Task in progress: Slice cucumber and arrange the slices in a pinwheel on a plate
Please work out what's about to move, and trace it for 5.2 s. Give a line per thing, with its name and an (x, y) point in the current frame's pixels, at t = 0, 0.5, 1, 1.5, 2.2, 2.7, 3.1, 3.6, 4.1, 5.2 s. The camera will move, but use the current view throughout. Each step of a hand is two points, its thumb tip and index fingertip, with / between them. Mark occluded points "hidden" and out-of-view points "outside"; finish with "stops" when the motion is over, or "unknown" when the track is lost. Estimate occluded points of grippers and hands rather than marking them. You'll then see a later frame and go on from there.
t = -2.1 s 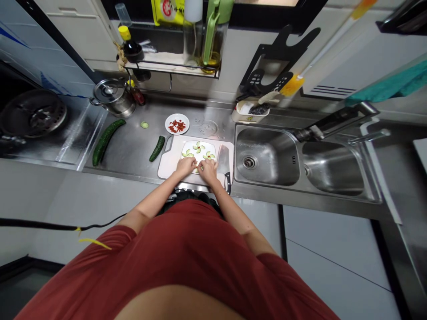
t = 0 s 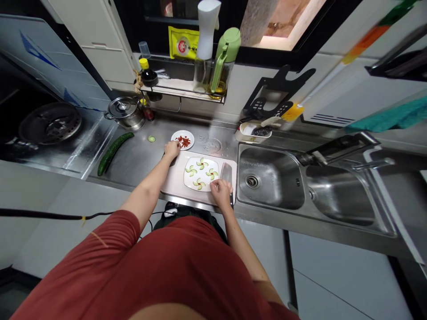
small red chili piece: hidden hidden hidden (185, 140) (198, 147) (202, 151) (203, 153) (201, 155) (199, 156) (198, 158)
left hand: (179, 147)/(180, 147) (182, 146)/(180, 144) (184, 143)/(184, 144) (186, 139)/(184, 139) (199, 147)/(198, 147) (201, 153)/(201, 153) (201, 155)/(201, 156) (200, 156)/(199, 151) (198, 156)/(196, 150) (198, 158)/(195, 153)
right hand: (212, 184)/(212, 186) (214, 184)/(214, 186) (214, 184)/(214, 186) (212, 183)/(212, 185) (210, 160)/(209, 163) (204, 152)/(204, 154) (204, 152)/(204, 156) (204, 154)/(203, 158) (202, 155)/(202, 157) (198, 157)/(200, 160)

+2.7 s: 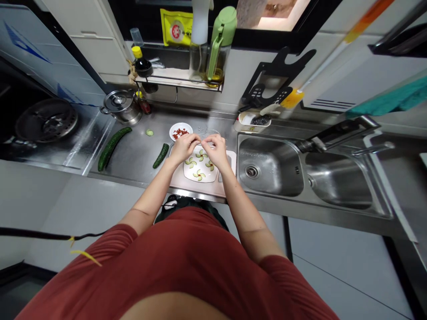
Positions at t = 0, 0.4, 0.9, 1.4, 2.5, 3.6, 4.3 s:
small red chili piece: (201, 141) (201, 143) (200, 146) (198, 146) (197, 148) (192, 162) (191, 162)
left hand: (200, 143)/(200, 144) (200, 145)/(200, 146) (199, 146)/(198, 141) (197, 146)/(195, 140) (197, 148)/(194, 143) (187, 161)/(187, 159) (188, 161)/(188, 159)
right hand: (202, 142)/(203, 144) (203, 142)/(203, 146) (202, 144)/(202, 148) (201, 145)/(201, 148) (198, 147)/(199, 150) (194, 161)/(194, 163) (194, 160)/(193, 164)

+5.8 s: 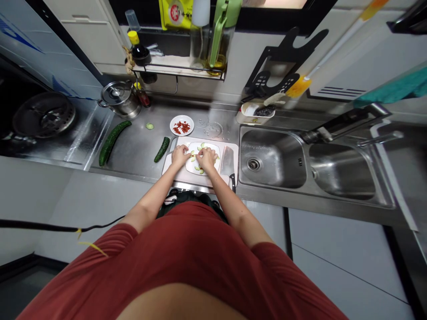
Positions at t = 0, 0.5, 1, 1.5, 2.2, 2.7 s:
left hand: (190, 154)/(188, 151) (191, 155)/(189, 151) (190, 154)/(188, 150) (184, 153)/(182, 150) (187, 162)/(185, 159) (187, 165)/(185, 161)
right hand: (198, 155)/(199, 155) (195, 155)/(197, 156) (197, 154)/(199, 155) (217, 151)/(218, 153) (214, 170)/(217, 168) (216, 171)/(217, 167)

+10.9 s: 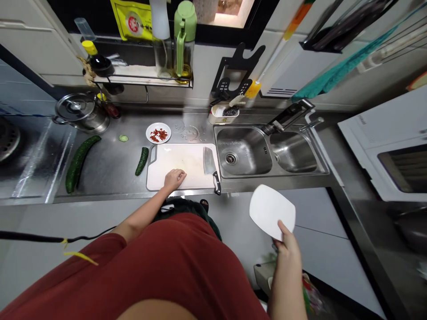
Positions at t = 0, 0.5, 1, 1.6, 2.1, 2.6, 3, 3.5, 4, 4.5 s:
empty white square plate: (272, 212) (245, 179) (210, 156) (194, 140) (190, 135) stops
left hand: (185, 174)/(184, 175) (186, 170)/(186, 172) (196, 162)/(193, 159) (182, 148)/(179, 145) (179, 144)/(178, 141) (178, 144)/(177, 140) (178, 143)/(175, 139) (177, 142)/(176, 140) (180, 145)/(177, 141) (151, 154)/(144, 150)
right hand: (276, 222)/(281, 218) (251, 187)/(253, 183) (218, 160)/(220, 156) (201, 146)/(205, 144) (198, 142)/(201, 139) (199, 142)/(203, 138) (199, 141)/(203, 138) (200, 140)/(204, 138) (209, 164)/(215, 159) (208, 169)/(215, 164)

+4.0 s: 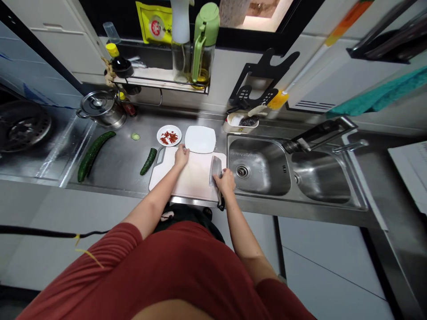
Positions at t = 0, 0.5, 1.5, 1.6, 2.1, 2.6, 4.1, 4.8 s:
short cut cucumber: (149, 161) (148, 161) (178, 172) stops
cleaver with black handle: (217, 179) (217, 182) (215, 184) (215, 185) (215, 186) (197, 183) (190, 185) (188, 180)
left hand: (188, 150)/(186, 146) (158, 156)/(151, 151) (181, 171)/(183, 167) (182, 171)/(183, 168) (183, 170)/(184, 166) (183, 171)/(186, 168) stops
right hand: (215, 175)/(224, 170) (214, 180)/(222, 175) (214, 180)/(222, 175) (214, 180)/(222, 176) (216, 179)/(218, 176) (199, 179)/(200, 178) (196, 188)/(195, 185) (195, 184)/(193, 180)

